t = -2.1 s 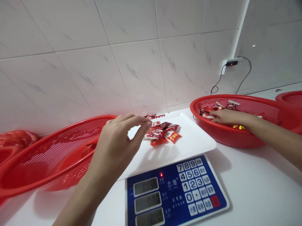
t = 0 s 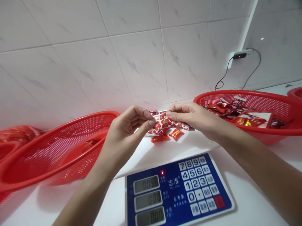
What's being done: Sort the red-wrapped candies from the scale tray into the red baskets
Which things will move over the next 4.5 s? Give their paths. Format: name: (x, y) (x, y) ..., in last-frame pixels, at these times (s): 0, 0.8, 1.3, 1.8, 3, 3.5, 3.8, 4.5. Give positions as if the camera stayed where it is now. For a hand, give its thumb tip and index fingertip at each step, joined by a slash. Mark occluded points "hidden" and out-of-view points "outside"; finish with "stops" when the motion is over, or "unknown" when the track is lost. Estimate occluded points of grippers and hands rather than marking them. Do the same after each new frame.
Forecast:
bunch of red-wrapped candies: (164, 132) (164, 132) (164, 132) (164, 132) (164, 132) (164, 132) (171, 129) (167, 128)
red and white floral candy: (162, 122) (166, 122) (172, 121) (179, 120) (179, 115) (189, 104) (195, 97) (192, 112)
left hand: (156, 121)/(152, 121) (158, 123)/(157, 122) (155, 120)/(152, 135) (150, 114)/(151, 127) (151, 119)/(150, 127) (157, 121)/(152, 115) (182, 142)/(172, 114) (170, 129)/(170, 131)
right hand: (157, 117)/(167, 120) (160, 113)/(168, 125) (159, 123)/(165, 130) (161, 110)/(164, 118) (166, 102)/(167, 112) (181, 89)/(177, 98) (187, 85)/(185, 92) (176, 103)/(180, 112)

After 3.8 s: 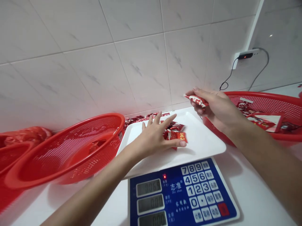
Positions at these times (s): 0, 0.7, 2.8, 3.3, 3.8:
red and white floral candy: (197, 100) (194, 115) (184, 120) (189, 117) (170, 123)
left hand: (185, 146)/(175, 116) (173, 132)/(173, 133) unknown
right hand: (190, 88)/(187, 95) (178, 107)/(182, 115) (166, 119)/(172, 114) (176, 112)/(179, 110) (169, 114)/(177, 113)

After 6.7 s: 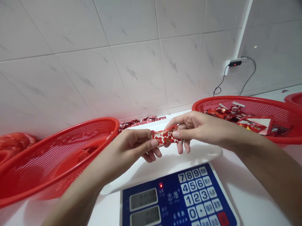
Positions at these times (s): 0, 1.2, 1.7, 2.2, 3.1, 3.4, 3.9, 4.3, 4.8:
red and white floral candy: (165, 137) (162, 145) stops
large red packet with gold lettering: hidden hidden hidden hidden (157, 123) (150, 126) (160, 134) (158, 131) (162, 136)
small red candy with cartoon figure: hidden hidden hidden hidden (177, 134) (179, 142) (197, 153) stops
small red candy with pale emblem: hidden hidden hidden hidden (167, 127) (189, 136) (187, 134) (187, 136) (190, 134)
left hand: (168, 141)/(165, 149) (154, 132)/(150, 133) (158, 137)/(157, 140) (152, 130)/(151, 135) (161, 132)/(159, 129) (156, 130)/(147, 130) (150, 132)/(157, 122) (164, 132)/(159, 127) (166, 136)/(164, 130)
right hand: (168, 135)/(162, 137) (224, 125)/(219, 116) unknown

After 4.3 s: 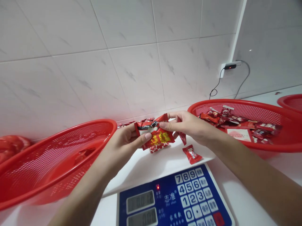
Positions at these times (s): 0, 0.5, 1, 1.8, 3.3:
large red packet with gold lettering: (155, 133) (158, 138) (153, 129) (147, 140) hidden
small red candy with pale emblem: (183, 137) (186, 136) (185, 134) (189, 140) (163, 139)
left hand: (161, 134)/(156, 129) (162, 138)/(160, 132) (152, 133)/(150, 132) (128, 141)/(145, 144) (159, 138)/(163, 148)
right hand: (153, 133)/(156, 128) (160, 135)/(159, 132) (156, 124)/(157, 129) (189, 161)/(190, 149) (164, 137)/(167, 134)

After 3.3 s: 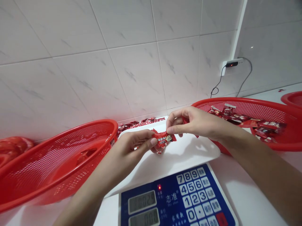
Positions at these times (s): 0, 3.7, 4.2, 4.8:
small red candy with pale emblem: (164, 139) (151, 160) stops
red packet with black characters: hidden (234, 100) (159, 121) (173, 123)
small red candy with gold characters: hidden hidden (162, 138) (172, 140)
left hand: (160, 138)/(164, 147) (154, 136)/(150, 149) (149, 124)/(153, 129) (159, 134)/(152, 125)
right hand: (165, 136)/(167, 134) (230, 106)/(230, 110) (148, 139)/(148, 133) (157, 130)/(158, 132)

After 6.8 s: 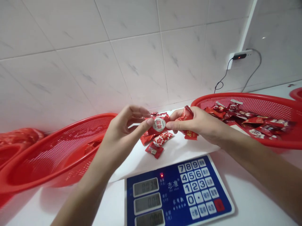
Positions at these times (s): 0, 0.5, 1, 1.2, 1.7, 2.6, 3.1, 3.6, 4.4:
red candy with round white label: (159, 124) (159, 127) (158, 128) (149, 127) (161, 131) (163, 139) stops
red packet with black characters: (186, 115) (185, 117) (183, 120) (185, 115) (179, 113) (163, 122) (163, 122) (164, 124) (161, 123)
small red candy with gold characters: (190, 134) (190, 136) (189, 138) (190, 134) (194, 137) (201, 143) (201, 142) (202, 141) (202, 138)
left hand: (155, 119)/(151, 117) (160, 121)/(153, 123) (165, 128)/(161, 127) (162, 126)/(159, 131) (163, 138)/(166, 134) (169, 133)/(163, 127) (163, 126)/(162, 127) (160, 121)/(156, 117) (158, 123)/(152, 126)
right hand: (163, 131)/(169, 128) (162, 134)/(172, 128) (160, 137)/(173, 131) (163, 128)/(172, 127) (171, 110)/(178, 108) (159, 121)/(160, 125) (162, 112)/(158, 122) (166, 123)/(163, 119) (165, 121)/(168, 120)

